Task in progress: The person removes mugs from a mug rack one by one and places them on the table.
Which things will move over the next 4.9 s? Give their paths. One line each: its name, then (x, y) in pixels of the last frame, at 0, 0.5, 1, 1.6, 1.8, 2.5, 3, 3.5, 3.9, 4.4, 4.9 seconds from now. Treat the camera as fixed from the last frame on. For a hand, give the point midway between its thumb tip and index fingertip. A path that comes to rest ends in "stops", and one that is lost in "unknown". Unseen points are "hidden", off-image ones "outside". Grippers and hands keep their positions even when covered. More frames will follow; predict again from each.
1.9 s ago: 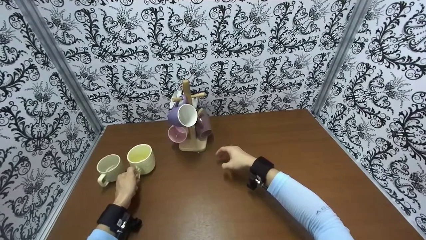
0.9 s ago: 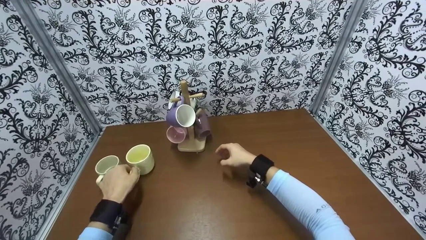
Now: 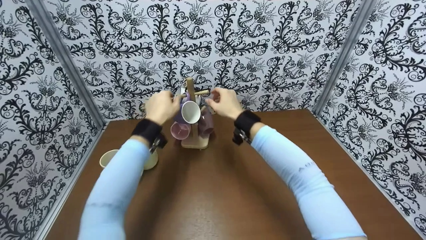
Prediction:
dark plum mug: (206, 125) (206, 124) (206, 124) (208, 125) (209, 126) (210, 130) (209, 133) (208, 135) (205, 136) (204, 137) (207, 134)
white mug with black handle: (182, 93) (184, 92) (197, 100) (201, 101) (202, 102) (202, 103) (202, 102) (203, 93) (204, 93) (205, 94) (206, 103)
right hand: (209, 99) (206, 93) (206, 94) (207, 97) (207, 97) (208, 103) (206, 105) (199, 105) (196, 107) (193, 108) (208, 99)

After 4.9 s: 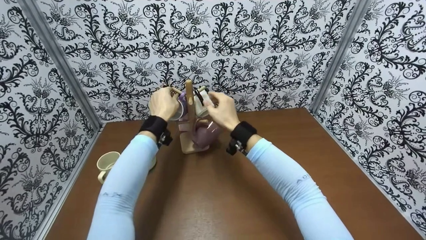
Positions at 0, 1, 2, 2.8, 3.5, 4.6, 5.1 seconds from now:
left hand: (179, 96) (185, 120) (191, 140) (198, 152) (198, 156) (195, 161) (194, 161)
right hand: (207, 99) (225, 117) (213, 130) (209, 131) (209, 125) (212, 124) (214, 123)

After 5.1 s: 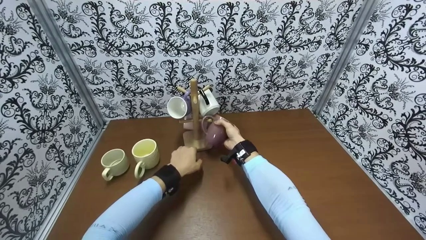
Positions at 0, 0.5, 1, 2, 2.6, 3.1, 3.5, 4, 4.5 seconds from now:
left hand: (197, 160) (197, 161) (198, 160) (202, 149) (203, 140) (204, 140) (203, 143) (199, 148) (200, 150)
right hand: (217, 122) (218, 122) (219, 123) (219, 126) (219, 130) (215, 134) (213, 136) (211, 140) (210, 142)

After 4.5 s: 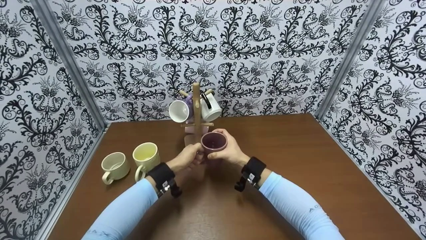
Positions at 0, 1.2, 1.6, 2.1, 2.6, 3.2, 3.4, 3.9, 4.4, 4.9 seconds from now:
dark plum mug: (214, 145) (208, 149) (198, 149) (185, 150) (176, 153) stops
left hand: (201, 155) (199, 159) (191, 161) (181, 164) (173, 166) (175, 169) (175, 169) (171, 168) (170, 166) (180, 159)
right hand: (211, 146) (219, 151) (225, 153) (230, 154) (231, 154) (229, 156) (229, 155) (231, 155) stops

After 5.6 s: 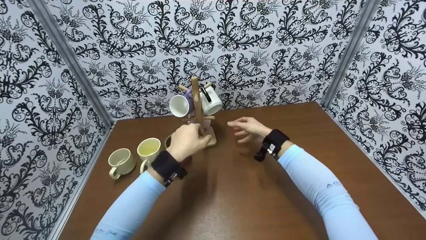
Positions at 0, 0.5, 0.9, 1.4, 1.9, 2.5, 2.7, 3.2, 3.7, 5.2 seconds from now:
white mug with black handle: (211, 101) (211, 101) (211, 101) (211, 101) (211, 101) (211, 102) (212, 101) (214, 100) (216, 99) (225, 90)
left hand: (207, 139) (223, 147) (231, 156) (234, 173) (237, 179) (238, 178) (237, 177) (232, 179) (221, 179) (222, 177)
right hand: (232, 125) (229, 108) (227, 102) (222, 97) (216, 94) (208, 99) (209, 99) (208, 96) (210, 95) (223, 88)

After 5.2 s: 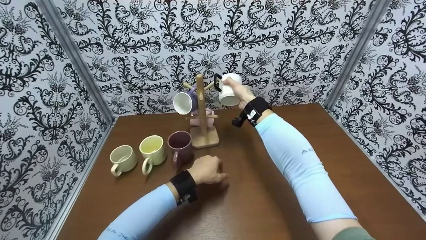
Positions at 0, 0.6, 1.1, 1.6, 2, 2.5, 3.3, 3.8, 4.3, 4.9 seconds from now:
white mug with black handle: (230, 89) (237, 96) (239, 105) (242, 113) (240, 121) (236, 127) (233, 135) (232, 140) (217, 137) (207, 140)
left hand: (225, 176) (226, 173) (226, 159) (225, 148) (224, 138) (226, 133) (225, 142) (222, 147) (212, 147) (207, 152)
right hand: (228, 87) (235, 94) (237, 101) (240, 110) (239, 118) (236, 124) (232, 135) (231, 139) (238, 144) (246, 145)

